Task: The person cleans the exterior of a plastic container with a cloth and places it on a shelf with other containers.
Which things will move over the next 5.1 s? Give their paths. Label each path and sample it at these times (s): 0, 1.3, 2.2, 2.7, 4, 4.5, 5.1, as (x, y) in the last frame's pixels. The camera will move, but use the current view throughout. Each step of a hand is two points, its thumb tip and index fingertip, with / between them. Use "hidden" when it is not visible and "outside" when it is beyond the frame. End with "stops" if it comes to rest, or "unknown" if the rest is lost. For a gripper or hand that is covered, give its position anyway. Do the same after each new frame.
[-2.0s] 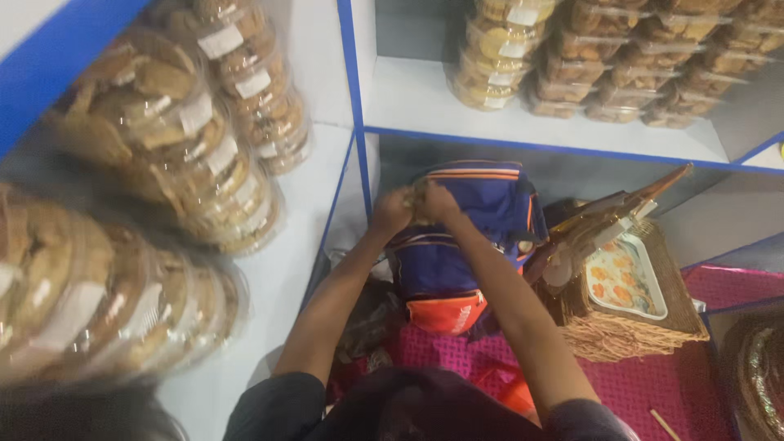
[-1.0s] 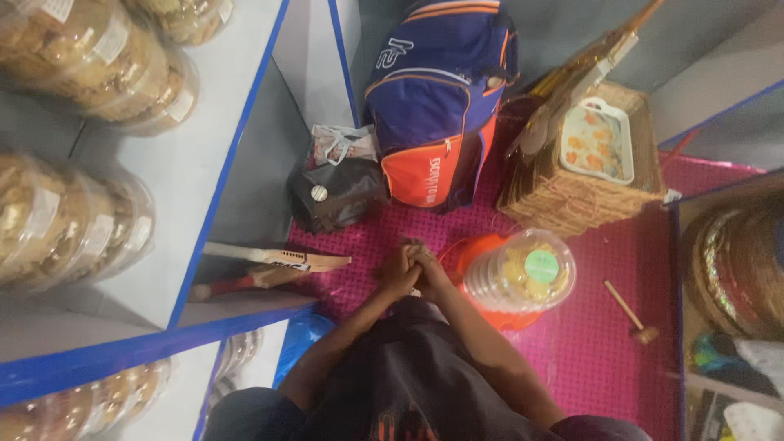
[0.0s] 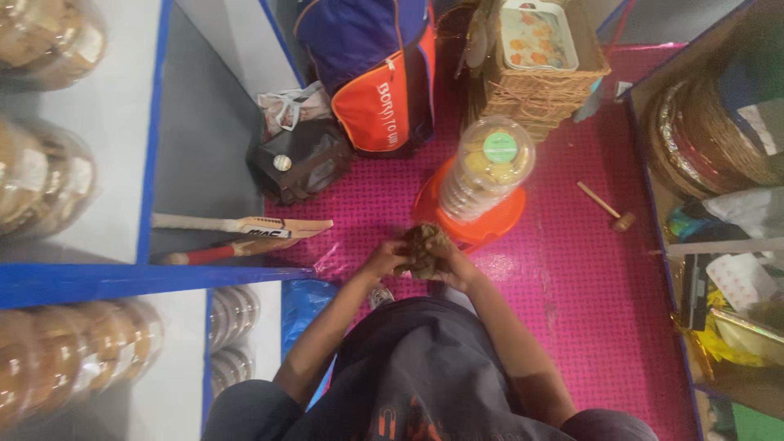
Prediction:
olive green cloth: (424, 250) (533, 152) (463, 101) (446, 99) (335, 70) (334, 100) (388, 77)
clear round cookie container with green label: (495, 154) (474, 157) (398, 105) (374, 93) (405, 91) (385, 75) (351, 69)
left hand: (417, 263)/(417, 250) (461, 156)/(455, 145) (370, 128)/(350, 95) (335, 116)/(316, 83) (371, 121)/(355, 94) (344, 102)/(333, 79) (317, 94)/(297, 74)
right hand: (423, 245)/(429, 232) (539, 148)/(535, 153) (479, 97)/(476, 88) (439, 107)/(465, 76) (337, 89)/(334, 61) (330, 122)/(325, 96) (386, 99)/(388, 75)

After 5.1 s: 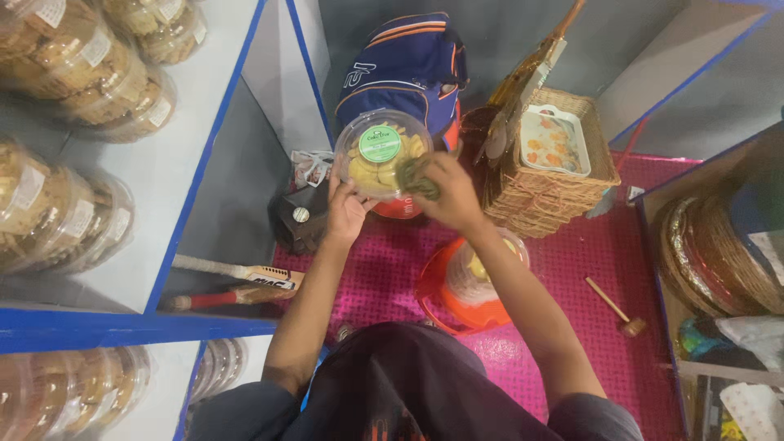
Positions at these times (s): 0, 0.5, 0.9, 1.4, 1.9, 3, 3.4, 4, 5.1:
olive green cloth: (416, 178) (472, 169) (463, 221) (461, 210) (405, 131) (350, 13) outside outside outside
clear round cookie container with green label: (383, 154) (397, 161) (414, 149) (420, 148) (373, 76) outside outside outside outside
left hand: (351, 178)/(336, 157) (357, 182)/(346, 158) (375, 173)/(362, 152) (388, 170)/(376, 150) (336, 94)/(321, 74) outside outside outside outside
right hand: (411, 195)/(416, 177) (473, 167)/(461, 154) (470, 183)/(472, 165) (459, 178)/(473, 147) (404, 94)/(414, 69) outside outside outside outside

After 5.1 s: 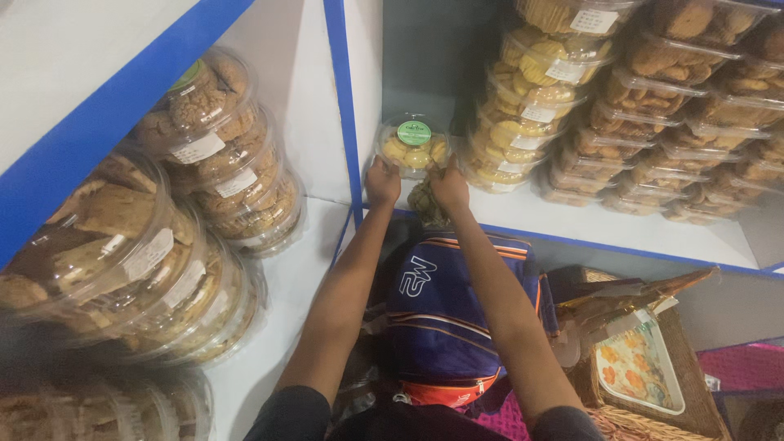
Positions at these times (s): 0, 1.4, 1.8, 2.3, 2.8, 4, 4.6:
olive green cloth: (428, 203) (418, 374) outside outside outside outside outside
clear round cookie container with green label: (414, 145) (429, 150) (429, 150) (429, 150) hidden hidden hidden
left hand: (397, 163)/(388, 158) (419, 331)/(422, 336) outside outside outside outside outside
right hand: (429, 164)/(454, 155) (417, 345)/(412, 346) outside outside outside outside outside

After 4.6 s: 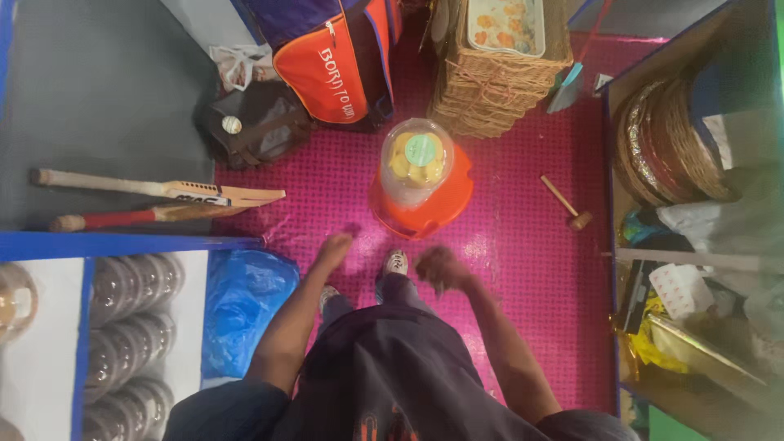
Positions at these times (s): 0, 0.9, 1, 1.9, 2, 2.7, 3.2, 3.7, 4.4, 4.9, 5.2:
olive green cloth: (431, 269) (458, 173) (459, 168) (424, 124) (413, 120) (367, 102) (361, 98) (387, 45) outside (275, 66) (256, 96)
clear round cookie container with green label: (418, 154) (418, 151) (418, 145) (362, 88) (350, 85) (322, 66) (316, 64) (332, 79) (343, 94) (368, 87) (359, 72)
left hand: (356, 238)/(355, 238) (385, 167)/(384, 158) (387, 162)/(384, 151) (319, 119)/(307, 81) (308, 120)/(296, 79) (286, 101)/(266, 68) (282, 100)/(259, 67) (293, 109)/(272, 73) (309, 123)/(291, 76) (324, 122)/(314, 86) (315, 111)/(303, 76)
right hand: (423, 254)/(416, 262) (454, 161)/(455, 164) (459, 154)/(460, 160) (428, 103)/(428, 103) (414, 105)/(414, 101) (355, 114)/(387, 96) (362, 119)/(364, 81) (388, 77)/(390, 40) (343, 38)/(339, 13) (286, 81)/(276, 60) (262, 114)/(258, 85)

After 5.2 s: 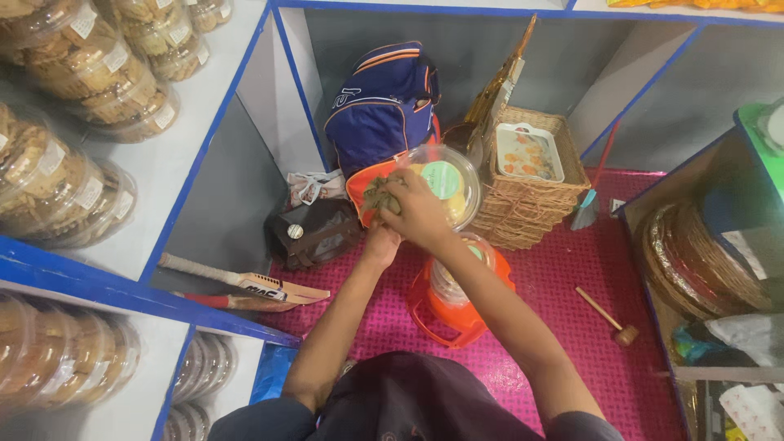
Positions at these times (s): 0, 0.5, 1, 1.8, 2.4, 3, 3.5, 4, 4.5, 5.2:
olive green cloth: (379, 197) (399, 216) (442, 199) (457, 204) (385, 237) (368, 137) (369, 46) (345, 11) outside outside
clear round cookie container with green label: (440, 186) (422, 178) (406, 176) (382, 187) (333, 172) (331, 87) outside outside outside outside
left hand: (407, 212)/(398, 189) (393, 198)/(377, 171) (376, 197)/(362, 176) (348, 208)/(338, 185) (297, 192)/(287, 172) (301, 102)/(294, 93) (302, 9)/(292, 0) outside outside outside
right hand: (380, 209)/(381, 191) (400, 237)/(407, 216) (440, 214)/(452, 194) (459, 193)/(458, 184) (392, 193)/(381, 227) (356, 109)/(368, 87) (358, 19)/outside outside outside outside

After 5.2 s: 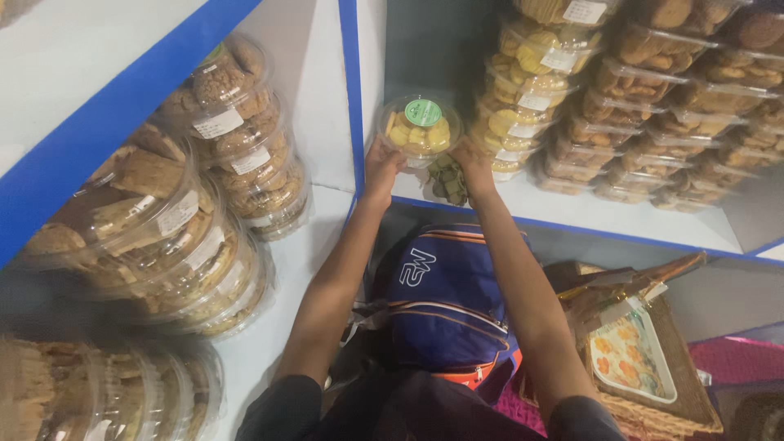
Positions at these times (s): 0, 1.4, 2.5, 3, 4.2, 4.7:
olive green cloth: (448, 181) (450, 168) (418, 349) outside outside outside
left hand: (406, 151)/(391, 128) (411, 142)/(399, 120) (405, 309)/(412, 309) (366, 431)/(365, 421) outside outside
right hand: (440, 146)/(453, 131) (450, 134)/(460, 123) (423, 316)/(419, 318) outside outside outside

